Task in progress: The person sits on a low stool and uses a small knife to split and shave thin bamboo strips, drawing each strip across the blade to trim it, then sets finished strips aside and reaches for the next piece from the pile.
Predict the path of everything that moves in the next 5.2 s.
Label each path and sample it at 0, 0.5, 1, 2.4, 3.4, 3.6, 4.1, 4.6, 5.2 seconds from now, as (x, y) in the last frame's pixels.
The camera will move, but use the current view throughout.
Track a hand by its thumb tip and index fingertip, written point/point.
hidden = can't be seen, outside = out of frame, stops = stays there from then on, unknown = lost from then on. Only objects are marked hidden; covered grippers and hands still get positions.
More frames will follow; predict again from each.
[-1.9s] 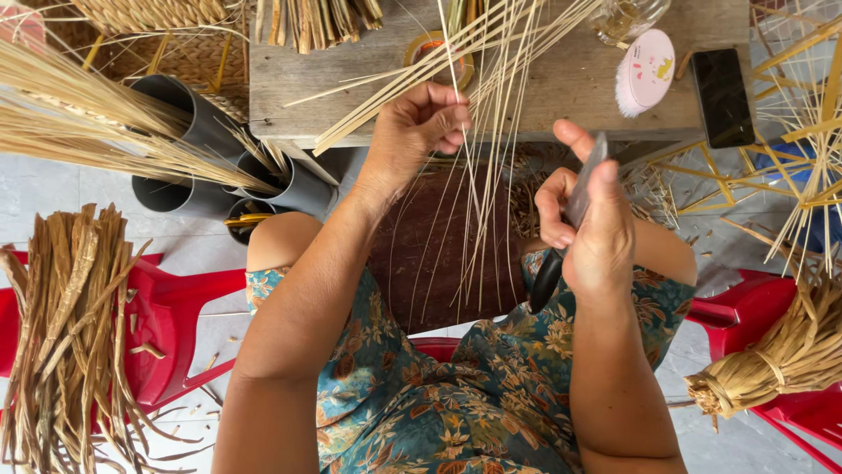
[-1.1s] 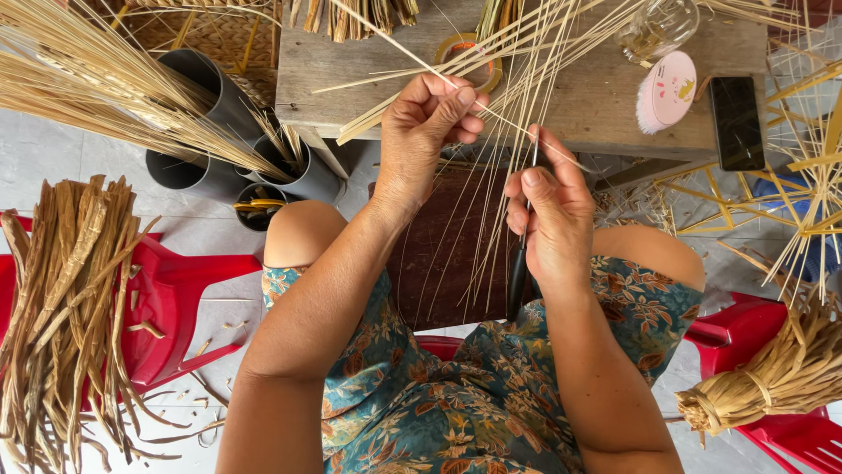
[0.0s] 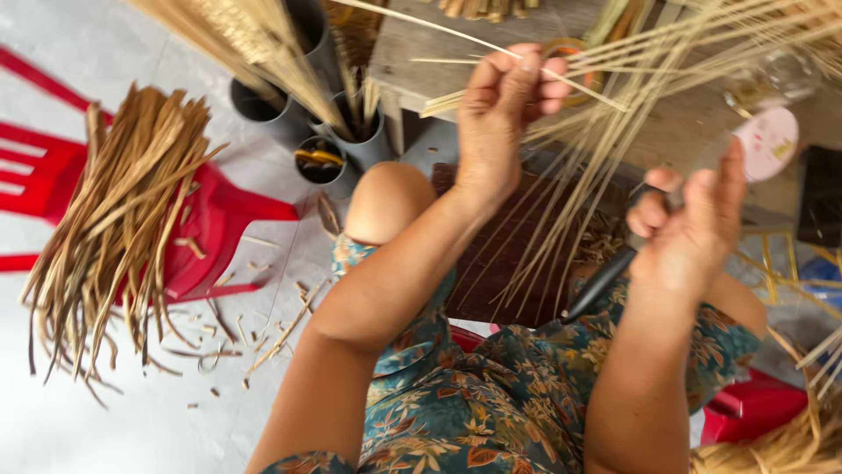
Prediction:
small black-handled knife: (641, 244) (665, 231) (656, 222) (705, 163) (569, 227) (572, 228) (594, 211) (602, 206) (594, 205)
thin bamboo sliver: (487, 46) (561, 64) (450, 35) hidden hidden hidden hidden hidden hidden
bunch of thin split bamboo strips: (618, 132) (618, 132) (618, 132) (618, 132) (591, 155) (591, 164) (614, 163) (624, 154) (623, 146)
left hand: (527, 60)/(537, 56) (548, 69)/(565, 67) (464, 29)/(474, 16) (640, 244)/(644, 239) (556, 225)/(542, 206) (551, 244)/(552, 219) (567, 147)/(571, 117) (580, 129)/(573, 117) (550, 212)/(539, 208)
right hand: (706, 179)/(723, 148) (739, 173)/(729, 159) (724, 164)/(714, 155) (725, 153)/(700, 134) (555, 190)/(552, 203) (550, 194)/(555, 195) (584, 180)/(582, 179) (600, 175)/(594, 174) (593, 163)/(584, 167)

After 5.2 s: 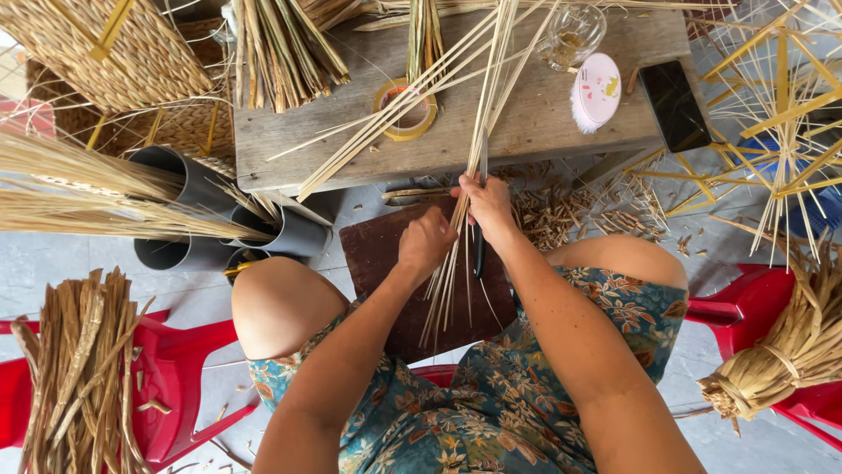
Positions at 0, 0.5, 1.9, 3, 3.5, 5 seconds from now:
small black-handled knife: (482, 204) (492, 197) (470, 181) (438, 384) (419, 393) outside
bunch of thin split bamboo strips: (478, 145) (479, 152) (462, 193) stops
long bamboo strip: hidden hidden (359, 124) outside outside outside
left hand: (452, 226)/(442, 226) (415, 187)/(402, 179) (240, 270)/(237, 266) outside/(361, 467) (383, 447)/(384, 425) outside
right hand: (460, 171)/(457, 177) (478, 155)/(491, 140) (452, 144)/(432, 131) (393, 385)/(384, 381) (388, 394)/(372, 369) outside/(375, 454)

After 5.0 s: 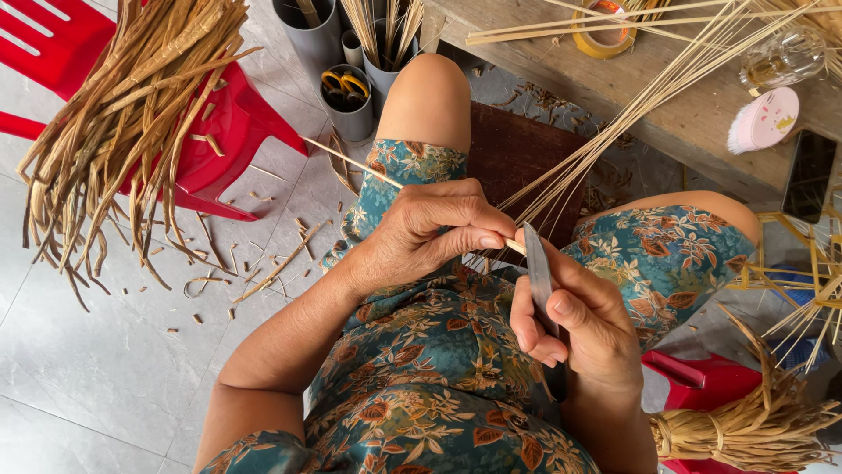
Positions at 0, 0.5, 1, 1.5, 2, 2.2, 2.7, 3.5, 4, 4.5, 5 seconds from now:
small black-handled knife: (546, 309) (547, 312) (555, 317) (540, 331) (540, 326) (538, 326) (540, 328) (546, 333) (573, 310) (563, 313) (568, 299)
long bamboo strip: (414, 192) (415, 188) (413, 176) (425, 199) (424, 209) (422, 212) (422, 216) (437, 215) (448, 197) (443, 214) (436, 222)
left hand: (498, 242)/(515, 230) (500, 245)/(514, 232) (510, 258)/(516, 243) (499, 276)/(501, 263) (491, 276)/(491, 265) (491, 279)/(494, 270) (489, 281)/(489, 271) (507, 287)/(508, 274) (534, 258)/(545, 247) (526, 266)/(535, 257) (529, 253)/(535, 244)
right hand: (569, 296)/(528, 236) (567, 297)/(526, 239) (572, 305)/(535, 250) (552, 317)/(512, 276) (545, 310)/(512, 279) (539, 306)/(507, 280) (539, 306)/(506, 281) (555, 310)/(520, 285) (590, 289)/(553, 258) (575, 288)/(547, 271) (586, 274)/(546, 252)

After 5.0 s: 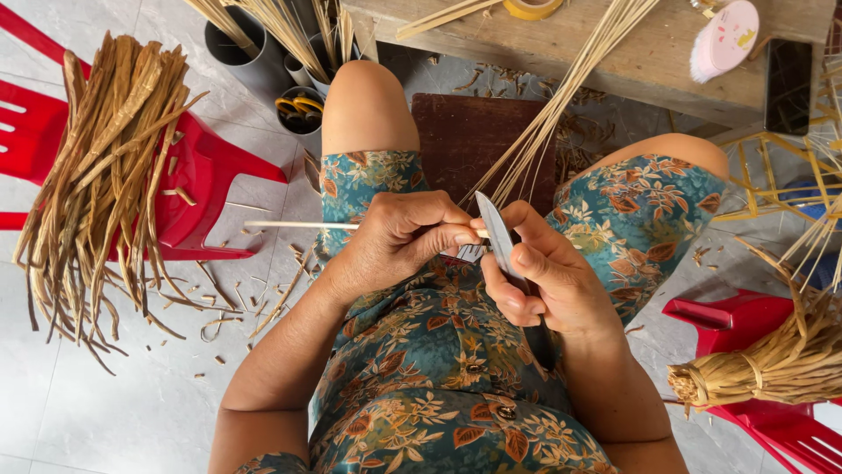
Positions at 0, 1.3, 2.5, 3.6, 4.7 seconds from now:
small black-handled knife: (516, 276) (497, 270) (496, 260) (540, 264) (501, 202)
long bamboo strip: (368, 228) (343, 239) (353, 241) (429, 228) (548, 103)
left hand: (469, 238)/(476, 228) (447, 244)/(449, 243) (440, 236)/(441, 237) (454, 256)/(461, 233) (452, 223)/(459, 236)
right hand: (526, 248)/(487, 233) (507, 239)/(467, 231) (508, 241)/(472, 221) (577, 254)/(545, 259) (482, 199)/(496, 172)

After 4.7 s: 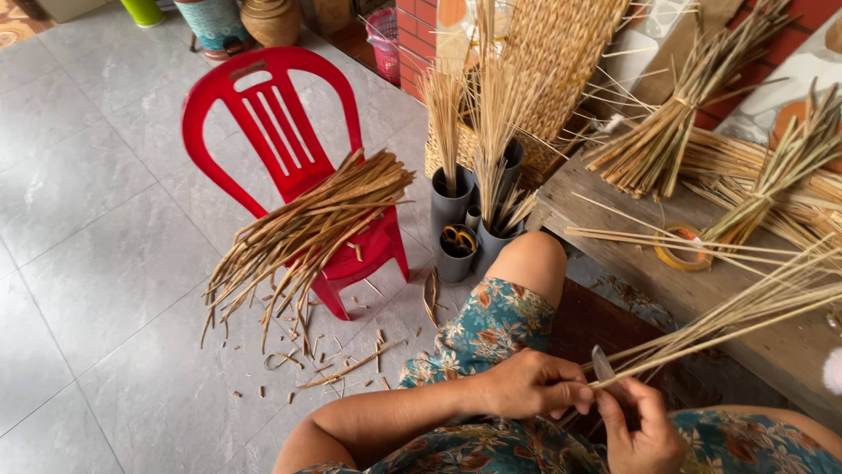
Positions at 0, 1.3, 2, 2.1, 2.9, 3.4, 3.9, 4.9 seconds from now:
small black-handled knife: (621, 402) (651, 426) (660, 420) (670, 418) (687, 414) (699, 421) (665, 405) (806, 446)
long bamboo strip: (697, 345) (695, 384) (715, 376) (711, 382) (685, 392) (707, 393) (606, 400) (582, 443)
left hand: (586, 392)/(583, 406) (538, 440)/(530, 448) (562, 425)/(549, 448) (541, 434)/(528, 456) (654, 404)/(645, 415) (563, 436)/(553, 443) (603, 407)/(601, 421) (526, 442)/(516, 455)
right hand: (604, 390)/(626, 375) (627, 413)/(658, 388) (634, 407)/(665, 380) (647, 407)/(678, 382) (664, 399)/(696, 380) (688, 410)/(719, 386) (653, 398)/(671, 381) (815, 420)/(830, 406)

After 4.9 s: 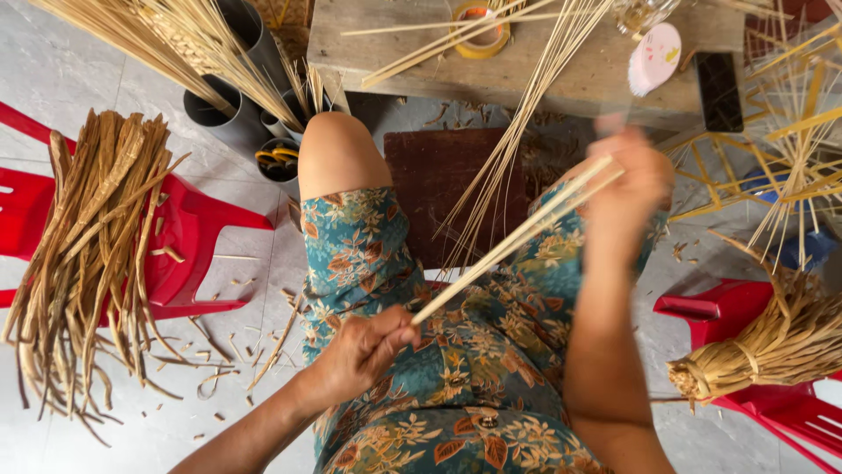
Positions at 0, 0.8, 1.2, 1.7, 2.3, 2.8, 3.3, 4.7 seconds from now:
small black-handled knife: (616, 165) (544, 171) (607, 100) (601, 45) (558, 26) (513, 83) (503, 101) (495, 207)
long bamboo strip: (454, 290) (471, 211) (502, 152) (553, 38) (474, 19) (415, 45) (333, 24) outside
long bamboo strip: hidden hidden hidden hidden (503, 63) (493, 87) stops
left hand: (406, 328)/(407, 341) (446, 235)/(452, 240) (471, 205)/(464, 185) (505, 100)/(510, 86) (462, 57)/(460, 58) (412, 33)/(417, 24) (299, 3)/outside outside
right hand: (614, 137)/(622, 115) (518, 148)/(507, 152) (595, 31)/(595, 39) (574, 22)/(568, 30) (525, 3)/(528, 17) (477, 67)/(470, 70) (470, 106)/(475, 107) (512, 148)/(450, 160)

